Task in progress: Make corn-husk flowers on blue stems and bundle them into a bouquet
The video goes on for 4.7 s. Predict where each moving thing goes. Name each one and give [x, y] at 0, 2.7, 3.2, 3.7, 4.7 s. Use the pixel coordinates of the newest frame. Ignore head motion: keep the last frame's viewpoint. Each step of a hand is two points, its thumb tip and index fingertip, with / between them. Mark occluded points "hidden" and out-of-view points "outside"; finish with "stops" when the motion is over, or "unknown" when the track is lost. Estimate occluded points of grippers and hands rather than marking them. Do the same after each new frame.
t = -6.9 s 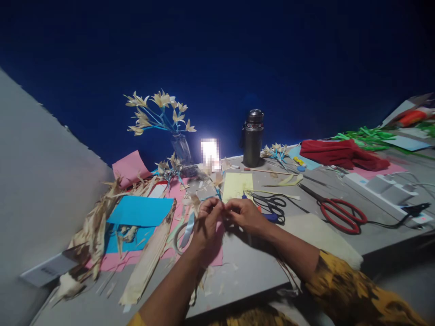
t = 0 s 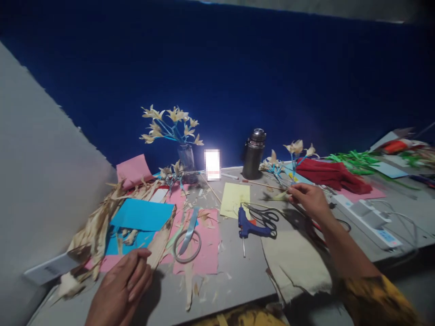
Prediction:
corn-husk flower sprig with blue stems: [294, 165] [290, 143] [240, 181] [223, 194] [133, 201]
small bunch of corn-husk flowers on blue stems: [273, 169] [281, 141] [230, 178] [213, 193] [128, 201]
left hand: [143, 248]/[146, 255] [246, 197]/[245, 190] [232, 215]/[230, 212] [212, 213]/[214, 210] [151, 231]/[154, 231]
right hand: [287, 188]/[288, 192] [274, 162]/[278, 171] [232, 203]/[234, 210] [220, 213]/[220, 213] [200, 210]/[203, 204]

